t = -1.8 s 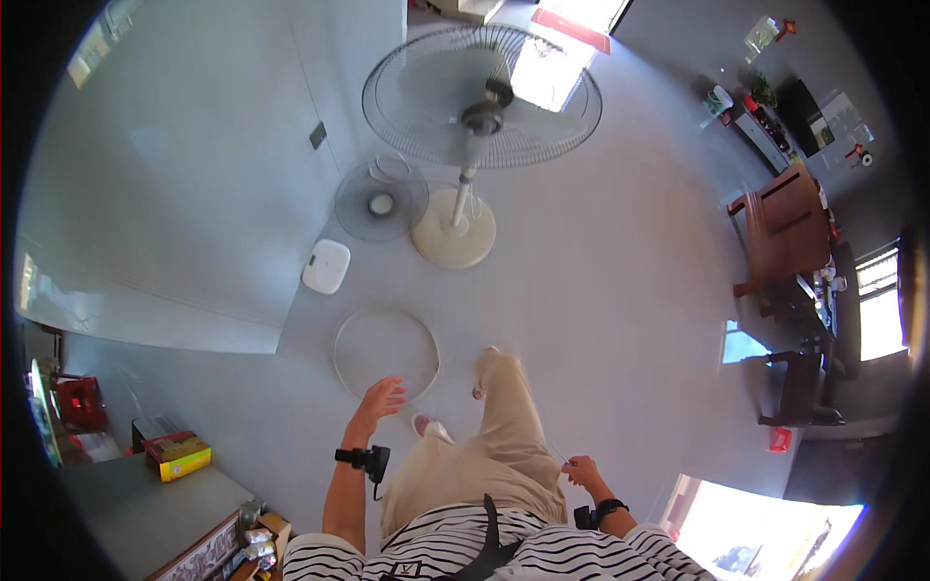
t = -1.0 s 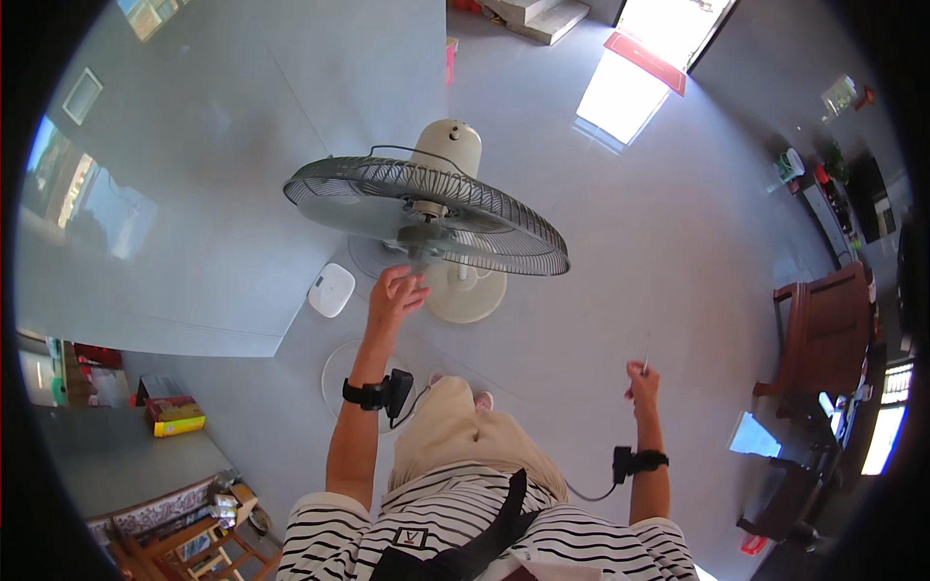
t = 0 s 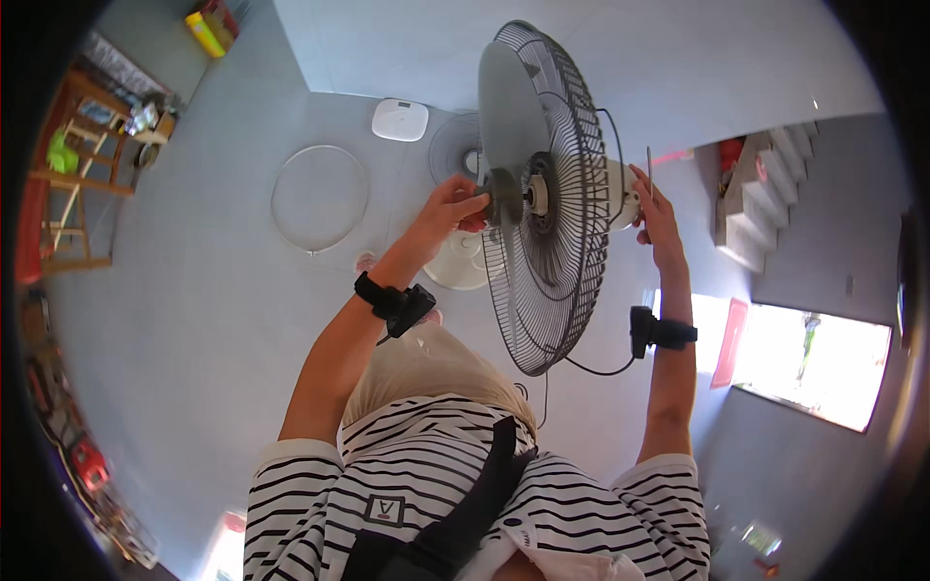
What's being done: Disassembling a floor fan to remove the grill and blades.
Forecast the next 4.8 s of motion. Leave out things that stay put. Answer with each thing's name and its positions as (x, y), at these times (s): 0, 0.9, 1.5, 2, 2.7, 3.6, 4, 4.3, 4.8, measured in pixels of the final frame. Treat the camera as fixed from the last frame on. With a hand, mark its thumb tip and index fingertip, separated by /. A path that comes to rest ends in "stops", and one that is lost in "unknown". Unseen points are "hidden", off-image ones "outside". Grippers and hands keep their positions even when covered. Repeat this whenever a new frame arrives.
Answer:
left hand: (482, 195)/(479, 197) (488, 188)/(489, 220) (482, 175)/(471, 215) (490, 177)/(475, 202) (489, 167)/(477, 196) (491, 163)/(488, 204) stops
right hand: (635, 183)/(632, 171) (647, 181)/(637, 178) (643, 172)/(634, 173) (648, 169)/(637, 191) (645, 166)/(636, 191) (648, 169)/(635, 185) stops

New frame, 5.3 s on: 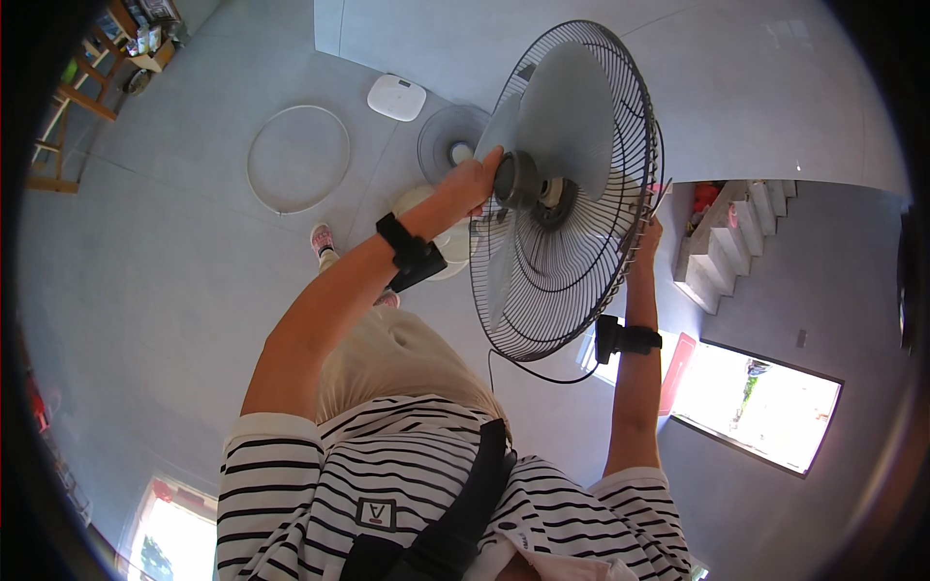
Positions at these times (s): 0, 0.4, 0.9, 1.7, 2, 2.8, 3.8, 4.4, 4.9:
dark-handled screwdriver: (658, 203) (655, 204) (653, 204) (650, 206) (677, 306) (412, 367) (205, 22) hidden hidden
translucent gray fan blades: (519, 180) (518, 182) (514, 179) (516, 183) (514, 187) (529, 205) stops
dark blade retaining cap: (494, 179) (505, 178) (508, 176) (507, 175) (511, 172) (507, 186) stops
left hand: (503, 148)/(487, 190) (502, 178)/(492, 178) (496, 166)/(483, 174) (496, 185)/(492, 171) (489, 195)/(483, 179) (256, 135)/(254, 139) (198, 27)/(220, 24) unknown
right hand: (647, 193)/(628, 202) (644, 193)/(630, 197) (640, 191)/(627, 195) (644, 200)/(631, 201) (672, 285)/(661, 283) (408, 366)/(418, 360) (197, 37)/(223, 2) outside outside

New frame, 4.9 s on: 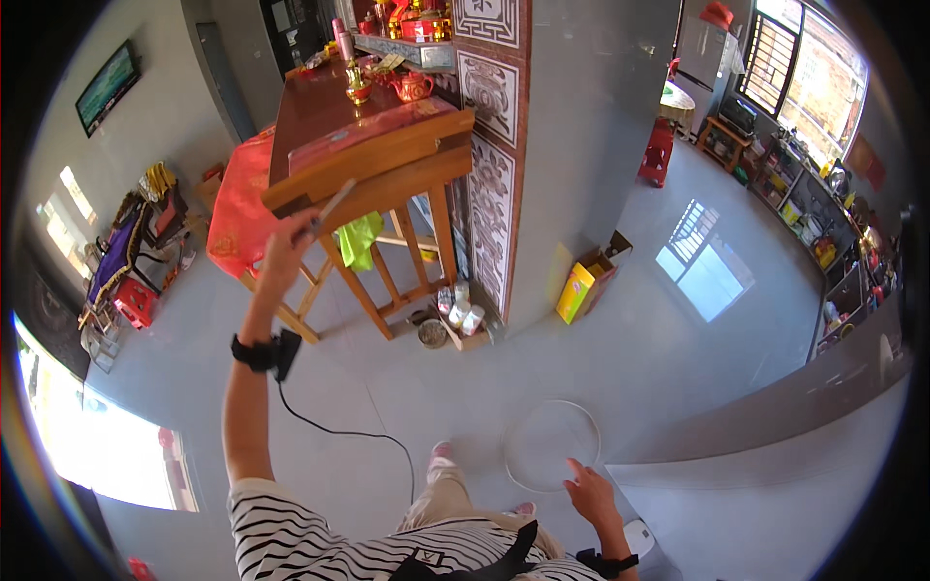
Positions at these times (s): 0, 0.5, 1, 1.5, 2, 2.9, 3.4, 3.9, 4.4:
dark-handled screwdriver: (320, 218) (322, 141) (280, 155) (302, 148) hidden hidden hidden hidden hidden
left hand: (308, 235)/(315, 213) (316, 147)/(318, 144) (277, 157)/(279, 158) (279, 161)/(297, 145) (412, 229)/(432, 219) outside unknown
right hand: (565, 484)/(570, 460) (501, 450)/(509, 434) (489, 456)/(498, 442) (479, 463)/(491, 451) (472, 478)/(484, 473) outside unknown

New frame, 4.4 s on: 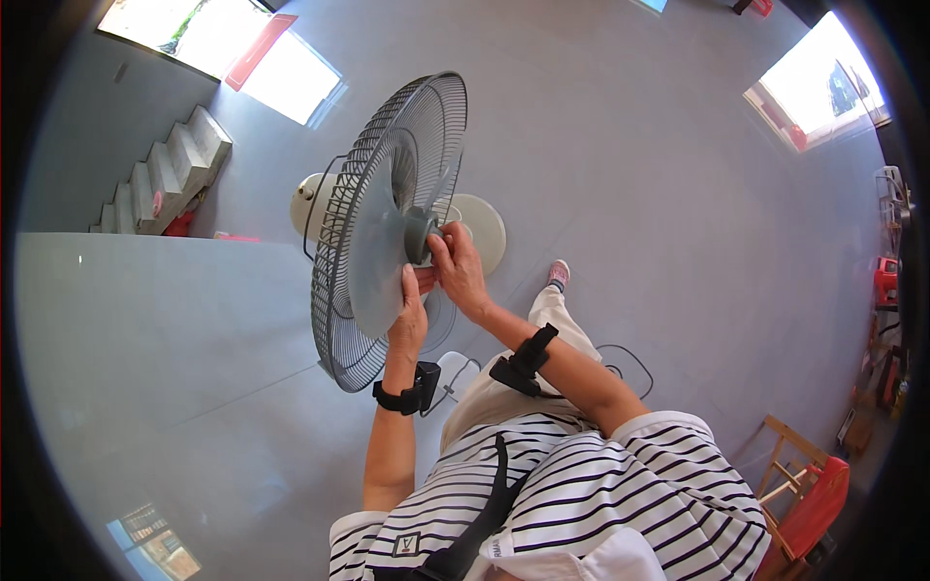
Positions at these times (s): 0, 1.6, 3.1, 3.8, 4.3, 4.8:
left hand: (408, 266)/(428, 269) (413, 261)/(415, 257) (399, 259)/(393, 252) stops

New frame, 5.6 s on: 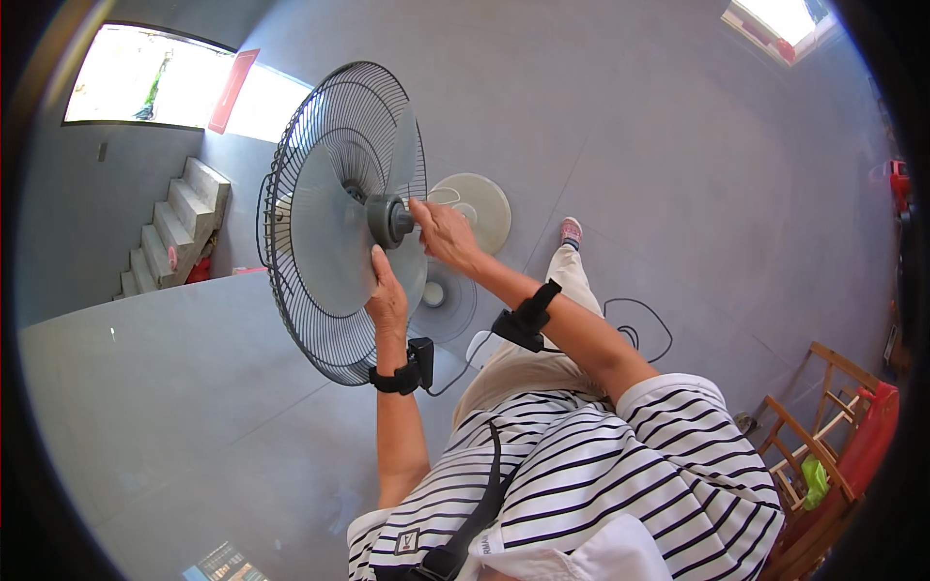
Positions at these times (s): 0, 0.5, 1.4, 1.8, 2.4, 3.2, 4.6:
dark blade retaining cap: (403, 221) (403, 218) (406, 219) (410, 218) (422, 215) (419, 213) (454, 241)
left hand: (375, 248)/(371, 241) (375, 248)/(367, 240) (378, 247)/(370, 240) (383, 248)/(376, 241) (392, 247)/(386, 239) (390, 244)/(391, 240) (385, 245)/(380, 237)
right hand: (408, 214)/(417, 221) (403, 220)/(413, 213) (403, 219)/(417, 217) (411, 221)/(419, 221) (422, 220)/(427, 222) (421, 197)/(425, 225) (427, 223)/(424, 211)

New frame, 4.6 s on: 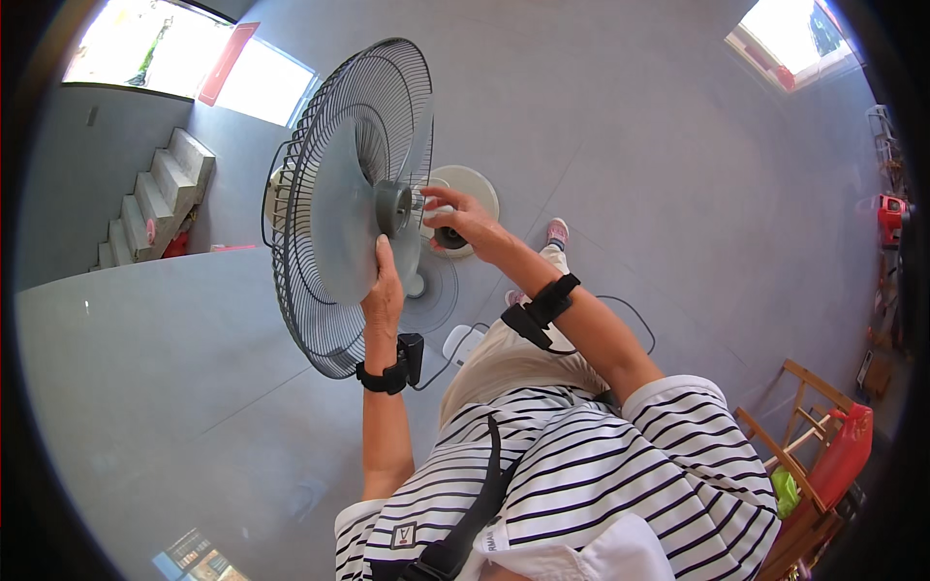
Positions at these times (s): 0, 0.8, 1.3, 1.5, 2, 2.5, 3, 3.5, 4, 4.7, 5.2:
translucent gray fan blades: (389, 208) (405, 197) (405, 195) (401, 194) (403, 194) (406, 190) (409, 188) (405, 193) (410, 199) (394, 201) (390, 209)
dark blade retaining cap: (450, 237) (439, 227) (444, 221) (445, 212) (442, 217) (441, 221) (442, 203) (434, 207) (446, 230) (431, 236) (436, 226)
left hand: (382, 236)/(377, 227) (318, 304)/(269, 264) (333, 298)/(299, 256) (327, 297)/(291, 256) (338, 301)/(301, 257) (342, 299)/(300, 255) (347, 298)/(308, 258) (341, 305)/(304, 262) (339, 317)/(303, 271) (318, 316)/(285, 272) (308, 327)/(281, 278)
right hand: (426, 216)/(422, 203) (401, 221)/(414, 173) (407, 208)/(420, 172) (414, 177)/(407, 201) (411, 212)/(418, 176) (398, 201)/(420, 164) (409, 216)/(421, 159) (405, 215)/(415, 173) (407, 217)/(419, 187) (398, 222)/(408, 176) (397, 185)/(395, 217)

